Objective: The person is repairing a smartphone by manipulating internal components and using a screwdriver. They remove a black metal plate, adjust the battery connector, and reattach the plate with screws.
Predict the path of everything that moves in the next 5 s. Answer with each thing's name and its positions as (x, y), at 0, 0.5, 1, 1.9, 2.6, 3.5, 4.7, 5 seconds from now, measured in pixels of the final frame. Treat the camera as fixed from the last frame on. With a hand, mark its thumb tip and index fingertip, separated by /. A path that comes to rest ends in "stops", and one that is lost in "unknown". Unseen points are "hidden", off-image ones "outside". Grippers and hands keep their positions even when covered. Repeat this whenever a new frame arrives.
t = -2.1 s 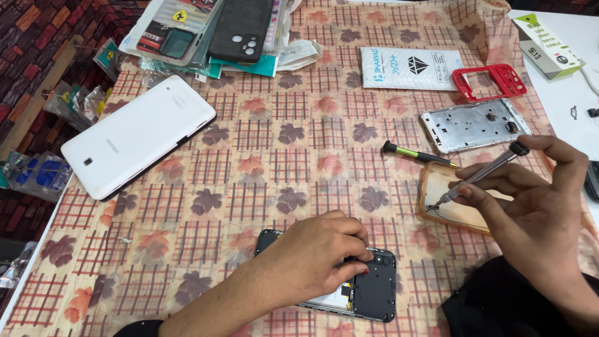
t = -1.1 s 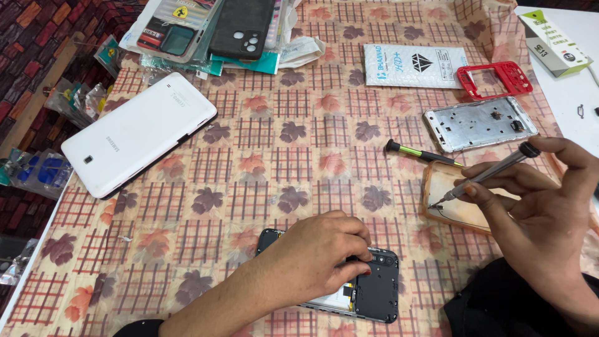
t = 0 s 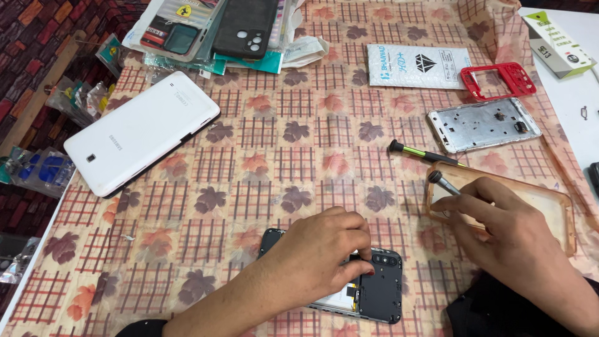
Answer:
silver precision screwdriver: (451, 188) (447, 182) (463, 174) (455, 179) (448, 181) (441, 178) (388, 236) (391, 237)
opened black smartphone with exposed battery: (332, 278) (332, 278) (332, 278) (332, 278) (332, 278) (330, 279) (334, 304) (330, 303)
left hand: (370, 274)/(357, 263) (369, 275)/(356, 262) (370, 274)/(360, 262) (370, 276)/(360, 257) (370, 277)/(361, 258) (359, 278)/(349, 251) (367, 266)/(373, 257) (369, 273)/(371, 260)
right hand: (452, 222)/(446, 208) (438, 216)/(437, 202) (451, 206)/(450, 197) (454, 208)/(448, 195) (437, 216)/(440, 202) (436, 213)/(436, 203) (403, 278)/(388, 260) (384, 269)/(383, 252)

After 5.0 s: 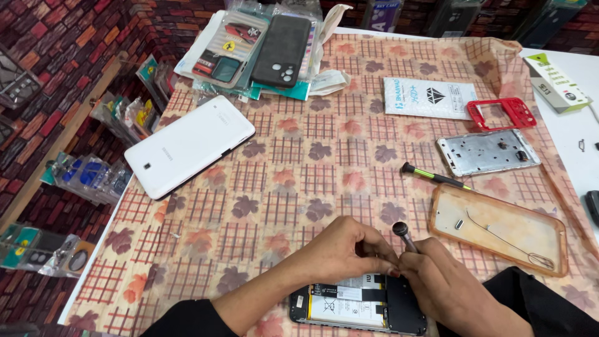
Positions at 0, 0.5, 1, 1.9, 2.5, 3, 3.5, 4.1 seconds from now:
silver precision screwdriver: (411, 245) (427, 247) (401, 246) (399, 245) (401, 249) (439, 251) (436, 260) (431, 262)
left hand: (392, 275)/(393, 264) (395, 275)/(391, 267) (394, 308)/(385, 208) (393, 312)/(395, 195) (394, 313)/(395, 197) (397, 311)/(387, 195) (399, 313)/(392, 194) (399, 313)/(393, 194)
right hand: (403, 274)/(404, 258) (409, 275)/(409, 260) (399, 285)/(393, 264) (400, 283)/(398, 270) (400, 286)/(394, 269) (436, 269)/(463, 219) (425, 275)/(455, 230) (424, 273)/(468, 246)

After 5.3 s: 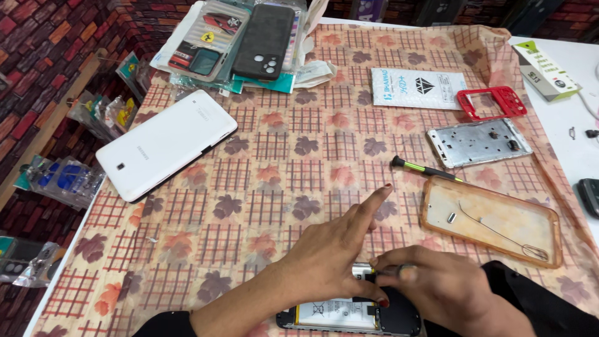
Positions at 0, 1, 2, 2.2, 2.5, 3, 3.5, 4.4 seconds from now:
silver precision screwdriver: (391, 272) (414, 256) (453, 213) (453, 197) (462, 187) (482, 191) (463, 204) (457, 198)
left hand: (386, 309)/(381, 188) (397, 313)/(403, 207) outside/(424, 242) outside/(423, 239) outside/(415, 231) outside/(425, 244) outside/(407, 275) outside/(405, 275)
right hand: (385, 282)/(408, 264) (402, 272)/(442, 242) (454, 252)/(459, 244) (459, 231)/(451, 217) (471, 207)/(460, 169) (472, 213)/(511, 155) (453, 221)/(492, 181) (451, 213)/(504, 196)

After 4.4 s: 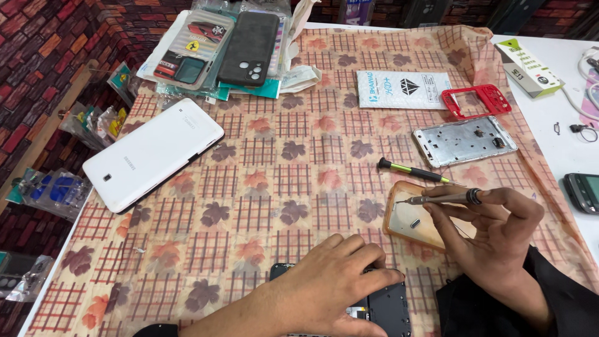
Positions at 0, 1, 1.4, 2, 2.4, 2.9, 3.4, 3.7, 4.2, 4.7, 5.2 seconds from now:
silver precision screwdriver: (440, 198) (446, 246) (425, 226) (422, 226) (428, 226) (426, 229) (449, 241) (473, 265) (491, 267) (496, 276) (494, 275)
opened black smartphone with exposed battery: (340, 301) (336, 287) stops
left hand: outside/(391, 278) (375, 331)/(371, 253) (365, 276)/(344, 239) (366, 278)/(348, 241) (368, 277)/(350, 241) (367, 243)/(371, 235) (374, 250)/(368, 240) (393, 287)/(385, 278) (385, 248)/(378, 231) (386, 264)/(383, 242) (386, 262)/(384, 242)
right hand: (435, 214)/(483, 196) (447, 257)/(491, 214) (428, 238)/(469, 212) (424, 240)/(466, 214) (430, 238)/(472, 215) (429, 242)/(472, 218) (448, 250)/(504, 226) (464, 258)/(476, 244) (482, 259)/(489, 251) (481, 267)/(483, 255) (481, 264)/(483, 253)

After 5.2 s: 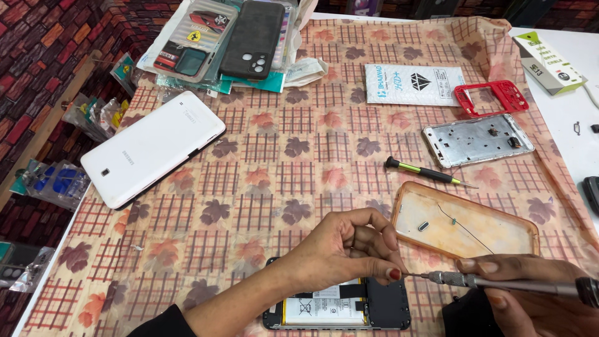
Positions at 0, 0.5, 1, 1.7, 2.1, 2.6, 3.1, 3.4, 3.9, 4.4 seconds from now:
silver precision screwdriver: (507, 285) (501, 283) (496, 280) (481, 280) (470, 278) (445, 278) (443, 282) (439, 287) (433, 284) (425, 295)
left hand: (392, 268)/(390, 247) (393, 277)/(394, 253) (396, 280)/(398, 251) (394, 278)/(398, 256) (393, 280)/(403, 254) (381, 295)/(406, 266) (370, 284)/(405, 267) (371, 283)/(408, 265) (376, 267)/(388, 248) (381, 267)/(389, 251)
right hand: (494, 272)/(496, 261) (489, 273)/(494, 261) (485, 271)/(508, 252) (485, 267)/(462, 260) (491, 275)/(462, 261) (452, 291)/(496, 262) (443, 295)/(487, 269) (438, 304)/(466, 274) (435, 309)/(462, 276) (425, 311)/(440, 282)

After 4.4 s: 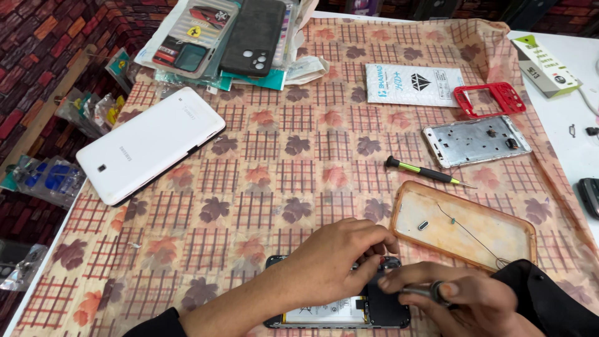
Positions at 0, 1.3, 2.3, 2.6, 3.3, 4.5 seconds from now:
silver precision screwdriver: (423, 291) (438, 240) (428, 278) (433, 287) (407, 300) (412, 302)
left hand: (379, 264)/(387, 248) (397, 316)/(382, 249) (368, 317)/(381, 248) (364, 257)/(367, 248) (378, 287)/(366, 251) (381, 291)/(384, 251)
right hand: (423, 307)/(438, 278) (435, 256)/(480, 212) (421, 295)/(459, 251) (424, 296)/(474, 267) (392, 310)/(429, 279) (403, 312)/(439, 292)

